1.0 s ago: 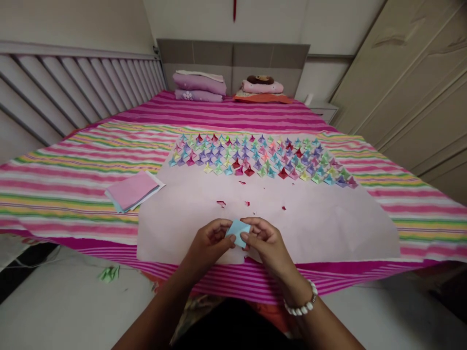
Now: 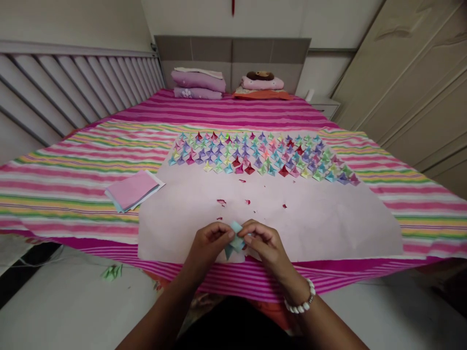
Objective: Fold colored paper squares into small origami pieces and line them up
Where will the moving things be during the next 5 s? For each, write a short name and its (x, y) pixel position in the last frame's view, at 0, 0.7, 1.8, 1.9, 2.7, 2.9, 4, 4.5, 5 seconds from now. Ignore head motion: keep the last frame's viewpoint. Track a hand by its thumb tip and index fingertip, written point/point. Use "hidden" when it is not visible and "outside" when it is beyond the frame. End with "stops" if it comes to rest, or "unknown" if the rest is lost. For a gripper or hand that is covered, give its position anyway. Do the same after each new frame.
light blue origami paper: (236, 238) (238, 230) (239, 230) (241, 228) (239, 224) (239, 226) (237, 228) (236, 231) (235, 221)
left hand: (234, 232)/(233, 236) (232, 234)/(231, 219) (232, 231)/(233, 228) (231, 231)/(233, 229) (238, 233)/(233, 231) (236, 230)/(233, 230) (235, 231)/(238, 228) (236, 229)/(231, 231) (237, 224)/(236, 217)
right hand: (242, 238)/(240, 237) (248, 221)/(243, 224) (237, 230)/(236, 220) (239, 229)/(238, 219) (240, 228)/(241, 208) (239, 227)/(242, 205) (240, 230)/(241, 214) (239, 227)/(239, 230) (243, 219)/(245, 222)

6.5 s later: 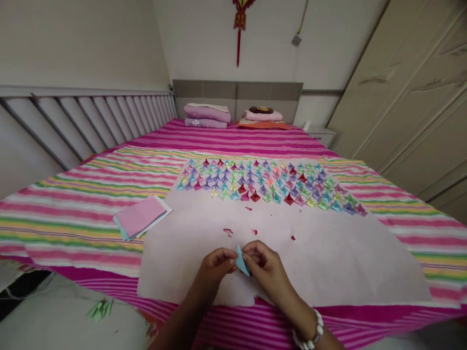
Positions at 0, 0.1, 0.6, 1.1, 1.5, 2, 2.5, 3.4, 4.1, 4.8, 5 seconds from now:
left hand: (237, 259)/(235, 258) (238, 258)/(236, 257) (242, 254)/(235, 262) (240, 255)/(242, 260) (236, 261)/(243, 256) (239, 262)/(238, 245) (247, 269)/(253, 258) (245, 255)/(241, 263) (241, 249)/(235, 267) (245, 254)/(239, 269) (247, 259)/(244, 266)
right hand: (242, 254)/(242, 254) (241, 255)/(241, 256) (241, 257)/(239, 256) (242, 259)/(236, 247) (240, 264)/(231, 260) (245, 261)/(239, 264) (247, 251)/(247, 254) (242, 271)/(248, 267) (238, 269)/(241, 280) (245, 264)/(243, 276) (247, 262)/(252, 275)

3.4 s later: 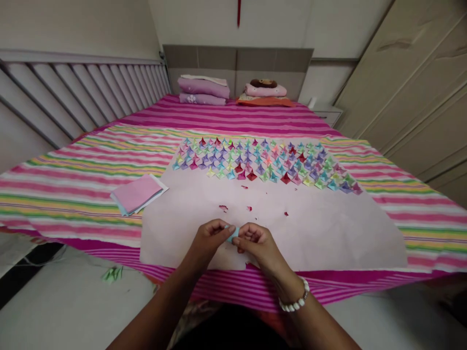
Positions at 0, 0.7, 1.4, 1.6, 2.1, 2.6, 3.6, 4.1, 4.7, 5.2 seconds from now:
light blue origami paper: (233, 234) (232, 236) (235, 230) (239, 230) (240, 228) (239, 229) (241, 234) (244, 230) (241, 230) (239, 232)
left hand: (236, 228)/(233, 235) (233, 223)/(227, 238) (236, 227)/(231, 240) (238, 231)/(235, 238) (237, 233)/(233, 230) (236, 233)/(232, 231) (240, 234)/(238, 238) (239, 232)/(238, 233) (240, 237)/(243, 225) (240, 236)/(241, 233)
right hand: (233, 241)/(239, 238) (229, 239)/(232, 249) (236, 235)/(235, 246) (238, 234)/(243, 245) (239, 232)/(240, 244) (242, 235)/(244, 225) (243, 238)/(245, 236) (242, 234)/(245, 224) (243, 233)/(251, 216) (240, 234)/(250, 220)

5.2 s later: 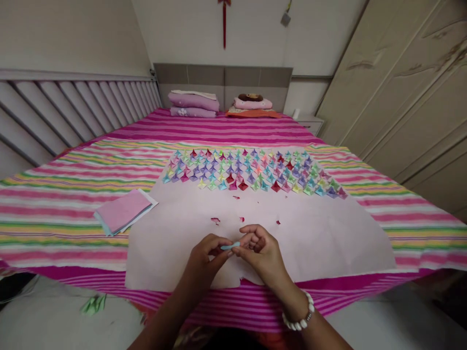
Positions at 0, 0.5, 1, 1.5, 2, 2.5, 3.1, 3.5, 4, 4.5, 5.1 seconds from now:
light blue origami paper: (231, 246) (230, 246) (227, 255) (229, 259) (226, 247) (212, 222) (217, 223) (221, 223) (223, 228) stops
left hand: (232, 250)/(233, 247) (230, 249)/(234, 249) (233, 256)/(237, 263) (231, 257)/(222, 269) (222, 243)/(216, 257) (209, 222)/(209, 233) (210, 221)/(213, 219) (216, 226)/(220, 224) (220, 231)/(223, 231) stops
right hand: (232, 248)/(241, 232) (233, 249)/(234, 241) (234, 255)/(239, 258) (233, 257)/(239, 259) (228, 241)/(234, 247) (217, 218)/(212, 216) (221, 219)/(221, 224) (226, 221)/(225, 221) (227, 230)/(220, 228) (230, 232)/(225, 231) (229, 231)/(226, 232)

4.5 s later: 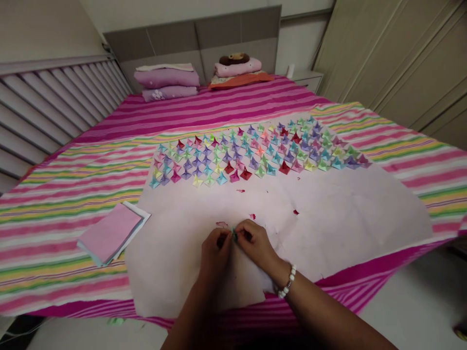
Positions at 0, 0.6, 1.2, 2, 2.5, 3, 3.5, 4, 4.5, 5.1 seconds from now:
light blue origami paper: (233, 233) (234, 233) (235, 233) (236, 234) (235, 237) (192, 193) (186, 186) stops
left hand: (231, 235)/(232, 235) (230, 235)/(232, 234) (229, 235)/(230, 233) (225, 242)/(233, 237) (224, 244)/(233, 242) (185, 203)/(189, 199) (181, 191)/(184, 191) (175, 196)/(173, 191) (136, 232)/(122, 222) (131, 231)/(123, 224)
right hand: (241, 235)/(235, 236) (240, 234)/(237, 236) (242, 232)/(241, 233) (246, 229)/(240, 233) (246, 229)/(240, 233) (245, 223)/(243, 222) stops

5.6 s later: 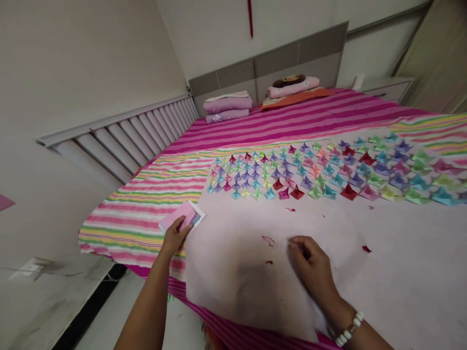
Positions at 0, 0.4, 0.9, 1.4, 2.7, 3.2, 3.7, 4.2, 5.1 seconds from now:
pink paper square: (180, 216) (176, 215) (153, 212) (239, 265) (282, 272) (274, 274) (273, 268) (287, 281) (297, 286)
left hand: (191, 224)/(186, 217) (183, 219)/(185, 217) (152, 213)/(155, 217) (230, 229)/(232, 236) (288, 256)/(293, 259) (279, 258)/(283, 241) (295, 276)/(296, 255) (298, 279)/(298, 282) (286, 276)/(287, 255)
right hand: (292, 243)/(290, 243) (293, 244)/(290, 242) (292, 244)/(289, 243) (286, 252)/(283, 246) (295, 266)/(291, 267) (301, 286)/(286, 270) (299, 268)/(300, 277) (295, 270)/(298, 271) (302, 267)/(299, 263)

